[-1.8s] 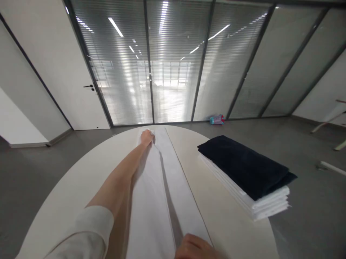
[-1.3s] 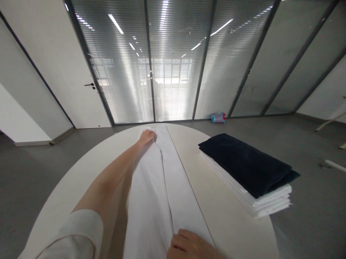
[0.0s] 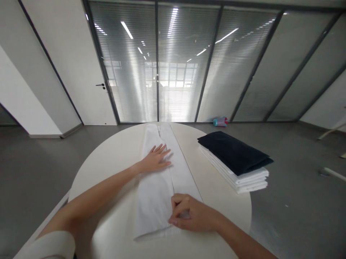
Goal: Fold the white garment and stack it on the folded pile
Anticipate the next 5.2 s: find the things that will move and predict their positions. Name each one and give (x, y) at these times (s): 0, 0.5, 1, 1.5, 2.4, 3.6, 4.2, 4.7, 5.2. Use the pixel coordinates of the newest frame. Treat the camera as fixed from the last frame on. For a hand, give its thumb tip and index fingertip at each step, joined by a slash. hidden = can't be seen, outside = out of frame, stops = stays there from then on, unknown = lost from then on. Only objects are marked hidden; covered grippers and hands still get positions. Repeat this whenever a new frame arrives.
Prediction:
white garment: (164, 176) (164, 174) (166, 175) (165, 165) (166, 176) (162, 194) (161, 193) (162, 190) (163, 189)
left hand: (170, 165)/(171, 152) (170, 153)/(169, 146) (174, 155)/(173, 149) (168, 227)/(180, 193) (128, 216)/(147, 210) outside/(145, 236) (124, 236)/(143, 214) (129, 219)/(148, 207) (132, 215)/(149, 202)
right hand: (171, 224)/(171, 228) (172, 227)/(166, 226) (171, 228)/(166, 225) (179, 206)/(171, 181) (207, 209)/(195, 208) (202, 221)/(190, 212) (200, 220)/(188, 208) (195, 206)/(181, 200) (189, 201)/(181, 198)

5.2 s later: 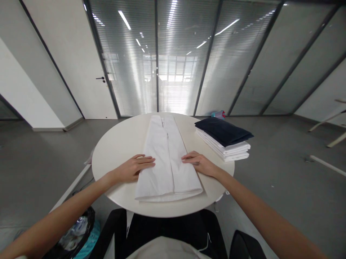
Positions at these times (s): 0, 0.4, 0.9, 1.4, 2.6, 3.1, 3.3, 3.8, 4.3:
white garment: (167, 157) (165, 142) (165, 140) (165, 140) (167, 142) stops
left hand: (144, 174)/(156, 165) (146, 160)/(149, 160) (149, 149)/(149, 152) (150, 144)/(147, 142) (147, 150)/(148, 151) (150, 150)/(152, 150) (151, 149)/(153, 150) (151, 152)/(150, 147) (145, 145)/(144, 138)
right hand: (187, 165)/(181, 163) (186, 159)/(183, 160) (184, 150)/(186, 158) (185, 148)/(186, 144) (188, 152)/(192, 144) (186, 154)/(190, 147) (186, 155)/(187, 148) (187, 155)/(190, 148) (174, 151)/(173, 143)

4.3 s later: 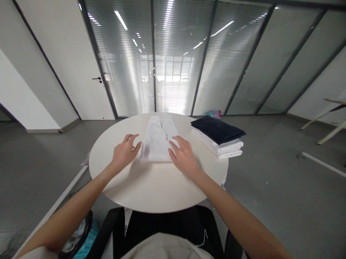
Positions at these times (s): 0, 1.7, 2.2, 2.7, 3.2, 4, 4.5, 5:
left hand: (142, 144)/(141, 137) (161, 135)/(162, 134) (152, 117)/(152, 117) (153, 116)/(150, 117) (156, 115)/(153, 115) (156, 127)/(153, 126) (154, 134)/(155, 129) (151, 121)/(157, 127)
right hand: (170, 149)/(169, 142) (173, 130)/(176, 133) (170, 117)/(169, 118) (171, 116)/(171, 118) (167, 119)/(171, 116) (174, 132)/(172, 129) (175, 135)/(176, 134) (177, 125)/(178, 126)

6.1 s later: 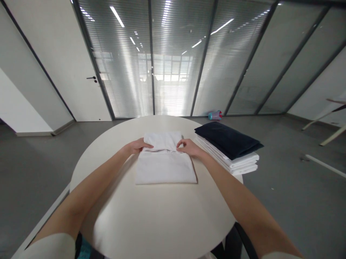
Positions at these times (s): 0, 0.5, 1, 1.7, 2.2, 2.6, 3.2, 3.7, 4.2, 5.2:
white garment: (165, 159) (165, 159) (165, 162) (164, 162) (164, 162) (164, 162) (163, 161) (164, 161) (164, 161) (162, 143)
left hand: (154, 149)/(156, 142) (158, 131)/(158, 127) (163, 143)/(164, 136) (161, 143)/(156, 134) (161, 138)/(159, 135) (145, 131)/(155, 132) (136, 130)/(143, 130) (135, 130)/(142, 130) (140, 127)/(145, 130) (139, 116)/(142, 116)
right hand: (178, 150)/(177, 149) (177, 149)/(178, 149) (180, 127)/(174, 129) (187, 129)/(178, 129) (184, 129)/(175, 129) (184, 130)/(175, 129) (185, 130)/(178, 129) (187, 129)/(179, 128) (185, 127)/(181, 131) (184, 114)/(182, 115)

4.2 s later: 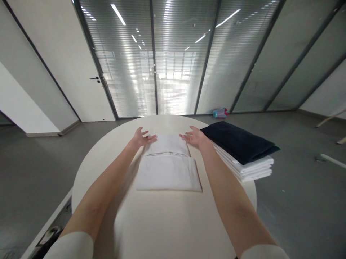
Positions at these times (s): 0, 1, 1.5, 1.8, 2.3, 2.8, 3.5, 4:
white garment: (168, 163) (166, 146) (167, 154) (166, 157) (166, 147) (168, 154) (169, 151) (168, 148)
left hand: (143, 128)/(148, 131) (142, 117)/(145, 118) (145, 136)/(144, 133) (137, 145)/(141, 147) (145, 132)/(150, 133) (166, 130)/(166, 133) (183, 155)/(178, 144) (181, 154)/(175, 145)
right hand: (190, 127)/(186, 132) (190, 114)/(187, 115) (192, 126)/(189, 128) (200, 141)/(198, 146) (180, 139)/(187, 135) (171, 135)/(170, 136) (165, 132)/(168, 131) (165, 127)/(166, 122)

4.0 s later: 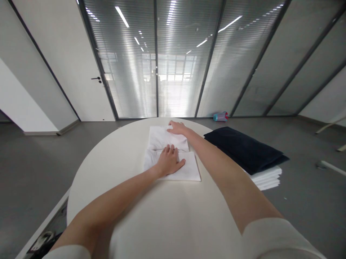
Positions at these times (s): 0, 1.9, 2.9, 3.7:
white garment: (170, 153) (168, 159) (171, 164) (171, 165)
left hand: (184, 160)/(178, 150) (178, 174)/(176, 174) (147, 171)/(152, 159) (160, 145)/(161, 142)
right hand: (167, 130)/(169, 126) (175, 165)/(172, 166) (199, 166)/(189, 156) (183, 133)/(179, 126)

